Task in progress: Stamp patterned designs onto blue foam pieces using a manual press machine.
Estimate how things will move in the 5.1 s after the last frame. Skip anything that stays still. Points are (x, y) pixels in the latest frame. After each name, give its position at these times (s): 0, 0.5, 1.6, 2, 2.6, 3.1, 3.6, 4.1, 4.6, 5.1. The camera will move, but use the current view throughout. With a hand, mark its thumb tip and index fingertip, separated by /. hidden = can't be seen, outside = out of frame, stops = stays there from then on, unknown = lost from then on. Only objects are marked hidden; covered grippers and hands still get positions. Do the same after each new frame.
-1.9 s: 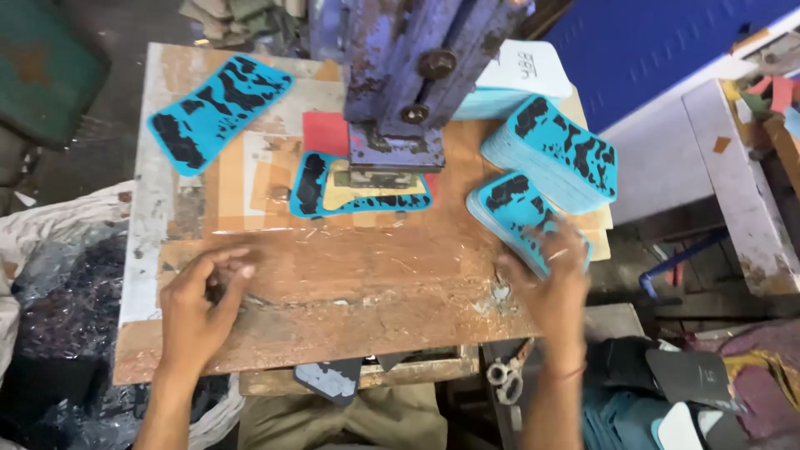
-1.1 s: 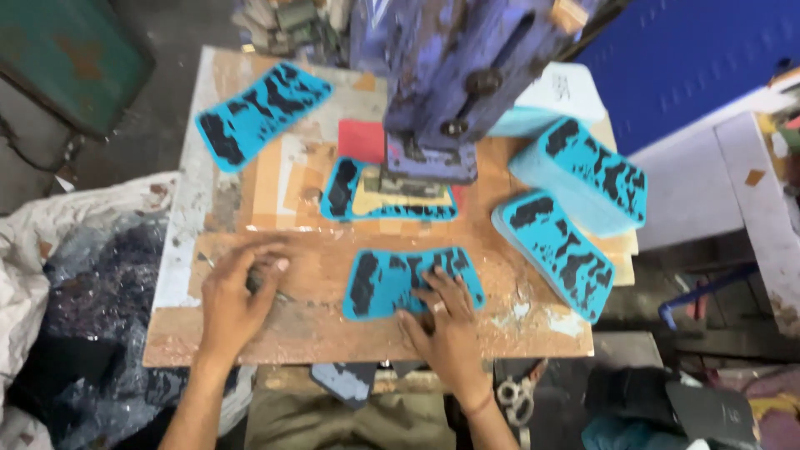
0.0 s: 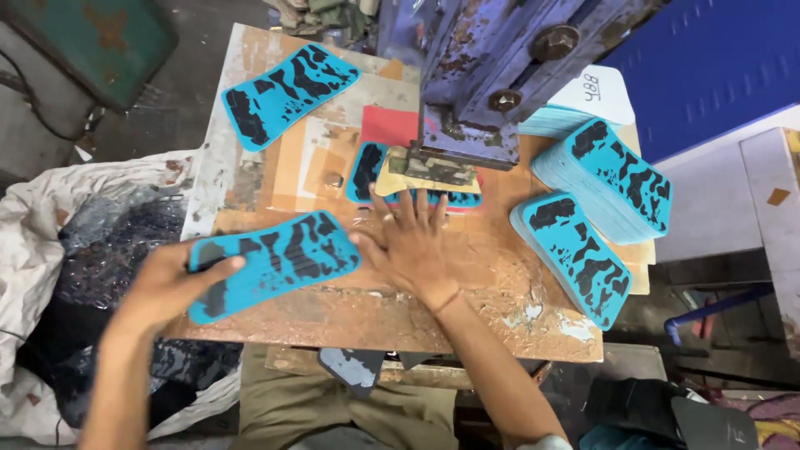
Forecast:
blue foam piece with black pattern: (272, 262) (280, 257) (288, 84) (286, 89) (286, 89) (286, 89) (286, 89) (286, 89) (286, 89) hidden
blue foam piece with black pattern: (412, 183) (411, 182) (411, 182) (411, 182) (424, 174) (309, 235) (271, 278) (271, 277) (269, 278) (286, 73)
blue foam piece with black pattern: (576, 255) (576, 255) (576, 255) (576, 255) (594, 244) (470, 271) (412, 186) (410, 185) (412, 179) (412, 179)
left hand: (237, 266)/(237, 261) (237, 261)/(242, 259) (247, 96)/(205, 56) (265, 230)/(252, 202) (373, 157)/(350, 166) (255, 246)/(244, 240) (236, 276)/(240, 271) (239, 274)/(242, 268) (231, 277)/(231, 265) (262, 73)/(233, 26)
right hand: (353, 239)/(372, 190) (374, 270)/(385, 225) (492, 344)/(498, 340) (491, 349)/(494, 342) (571, 258)/(612, 228) (465, 307)/(474, 278) (357, 244)/(376, 187) (350, 252)/(367, 201) (388, 312)/(400, 272) (461, 300)/(486, 259)

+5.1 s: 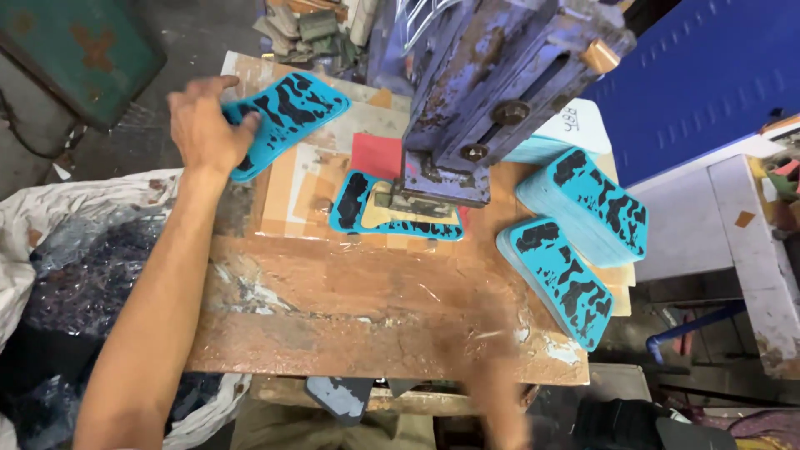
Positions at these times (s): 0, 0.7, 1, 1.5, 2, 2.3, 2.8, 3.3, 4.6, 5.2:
blue foam piece with black pattern: (280, 121) (256, 167) (246, 173) (246, 173) (246, 173) (246, 173) (246, 173) hidden hidden hidden
blue foam piece with black pattern: (396, 211) (396, 211) (396, 211) (364, 244) (272, 317) (273, 319) (268, 314) (243, 182) (245, 176) (245, 176)
blue foam piece with black pattern: (560, 280) (431, 310) (416, 296) (415, 306) (397, 218) (395, 222) (395, 222) (395, 222) (376, 247) (274, 321)
blue foam piece with black pattern: hidden (555, 282) (555, 282) (555, 282) (555, 282) (555, 282) (555, 282) (546, 289) (415, 308) (394, 222)
left hand: (258, 121)/(232, 81) (257, 207)/(229, 146) (321, 223)/(296, 174) (310, 257)/(296, 258) (242, 316)/(242, 314) (235, 317)/(231, 325) (227, 318)/(227, 314) (216, 181)/(188, 153) (329, 248)/(316, 244) (241, 318)/(236, 329)
right hand: (447, 330)/(469, 290) (407, 346)/(421, 317) (390, 323)/(403, 306) (351, 379)/(375, 320) (330, 270)/(352, 221) (356, 300)/(367, 254) (368, 350)/(381, 307) (520, 302)/(551, 267) (345, 380)/(374, 320) (329, 277)/(347, 230)

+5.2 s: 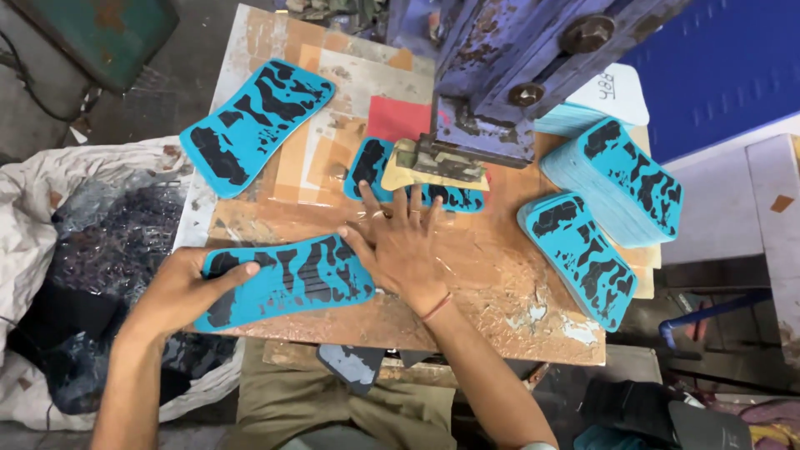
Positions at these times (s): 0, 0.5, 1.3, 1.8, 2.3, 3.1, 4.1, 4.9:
blue foam piece with black pattern: (285, 280) (283, 285) (255, 126) (255, 126) (255, 126) (255, 126) (255, 126) hidden
blue foam piece with black pattern: (415, 183) (413, 186) (413, 186) (413, 186) (413, 186) (271, 283) (272, 278) (251, 124)
blue foam piece with black pattern: (580, 257) (580, 257) (584, 255) (434, 283) (434, 282) (419, 190) (415, 180) (415, 180)
blue foam piece with black pattern: hidden hidden hidden (583, 261) (583, 261) (583, 261) (583, 261) (532, 270)
left hand: (252, 275)/(247, 286) (245, 281)/(246, 280) (244, 174)/(207, 135) (300, 343)/(317, 266) (347, 209)/(327, 163) (232, 283)/(231, 274) (233, 278)/(231, 264) (237, 197)/(215, 174)
right hand: (344, 237)/(364, 188) (383, 317)/(395, 271) (548, 266)/(609, 236) (386, 313)/(419, 260) (397, 299)/(416, 262) (355, 247)/(375, 193) (376, 323)/(394, 277) (523, 282)/(534, 243)

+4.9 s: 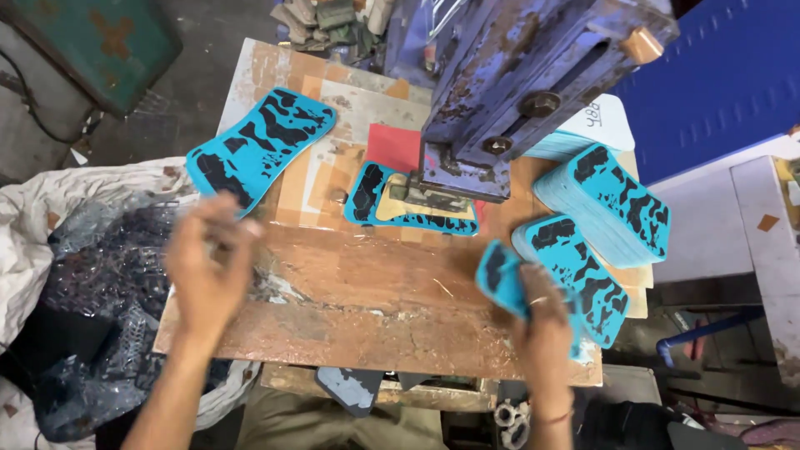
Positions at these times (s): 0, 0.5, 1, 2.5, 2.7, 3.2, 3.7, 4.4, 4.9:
blue foam piece with black pattern: (411, 205) (411, 205) (423, 217) (278, 313) (255, 249) (268, 157) stops
blue foam piece with black pattern: (528, 294) (428, 301) (425, 305) (411, 217) (411, 217) (411, 217) (411, 217) (280, 285) (297, 311)
blue foam piece with black pattern: (579, 275) (579, 275) (579, 275) (579, 275) (579, 275) (486, 330) (433, 298) (430, 295) (416, 211)
left hand: (251, 227)/(231, 206) (334, 249)/(314, 210) (375, 213)/(355, 220) (243, 317)/(245, 300) (221, 261)/(216, 242) (222, 202)/(191, 179) (323, 253)/(303, 213) (226, 298)/(213, 285) (260, 305)/(260, 302)
right hand: (520, 306)/(528, 267) (399, 321)/(418, 282) (363, 356)/(392, 305) (382, 344)/(392, 302) (415, 345)/(432, 302) (467, 346)/(474, 305) (397, 317)/(415, 280) (363, 368)/(389, 308) (348, 262)/(370, 215)

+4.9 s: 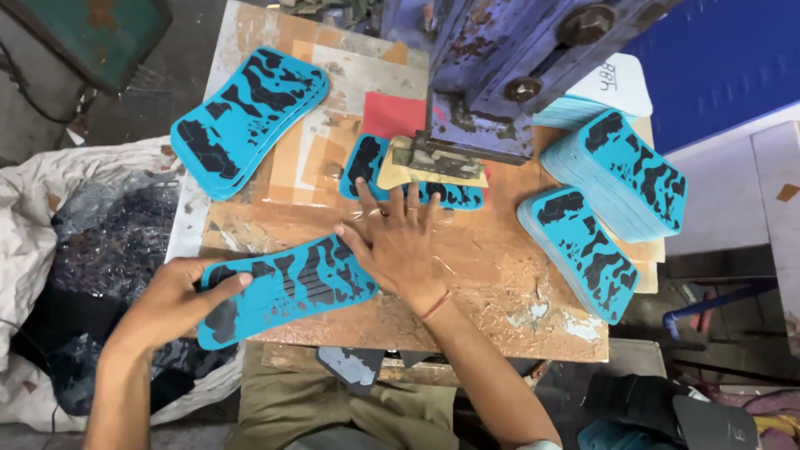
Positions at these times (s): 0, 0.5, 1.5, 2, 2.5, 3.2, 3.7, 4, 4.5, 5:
blue foam piece with black pattern: (288, 288) (280, 294) (239, 125) (239, 125) (239, 125) (239, 125) (239, 125) (239, 125) hidden hidden
blue foam piece with black pattern: (411, 179) (409, 184) (409, 184) (409, 184) (388, 214) (282, 299) (283, 302) (260, 242) (235, 119) (235, 119)
blue foam piece with black pattern: (584, 251) (584, 251) (447, 299) (427, 274) (424, 282) (402, 186) stops
blue foam piece with black pattern: hidden hidden (580, 254) (580, 254) (580, 254) (580, 254) (580, 254) (580, 254) (495, 291) (429, 269)
left hand: (247, 282)/(248, 278) (244, 288)/(242, 287) (251, 212)/(233, 185) (319, 215)/(293, 175) (337, 216)/(326, 209) (250, 293)/(248, 296) (246, 294)/(247, 283) (218, 246)/(216, 226) (181, 152)/(137, 121) (307, 243)/(294, 207)
right hand: (340, 235)/(361, 184) (373, 312)/(393, 262) (404, 323)/(437, 273) (395, 290)/(411, 253) (351, 353)/(380, 293) (341, 242)/(359, 194) (373, 317)/(388, 270) (390, 327)/(406, 280) (484, 303)/(489, 271) (395, 290)/(409, 258)

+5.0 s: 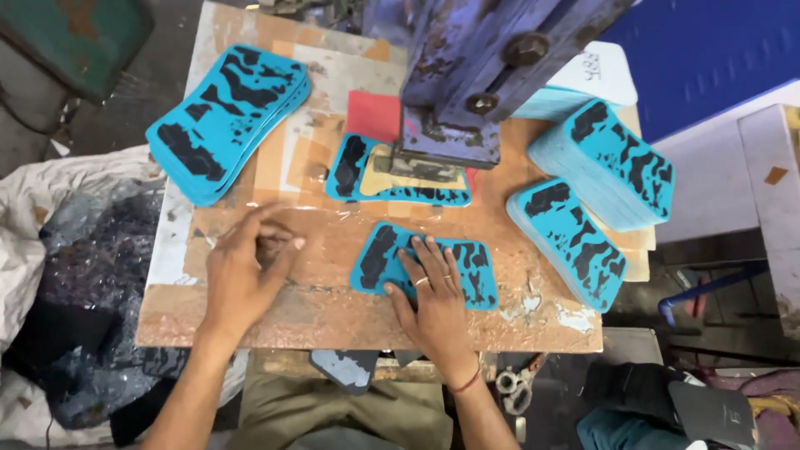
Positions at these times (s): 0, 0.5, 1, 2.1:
blue foam piece with black pattern: (398, 176) (413, 182) (277, 288) (251, 273)
blue foam piece with black pattern: (424, 266) (422, 269) (401, 180) (380, 182)
left hand: (300, 243)/(287, 208) (358, 175)/(344, 181) (233, 289)/(233, 283) (208, 275)/(221, 269)
right hand: (390, 288)/(403, 255) (367, 309)/(389, 265) (341, 237)/(361, 182) (330, 282)/(340, 241)

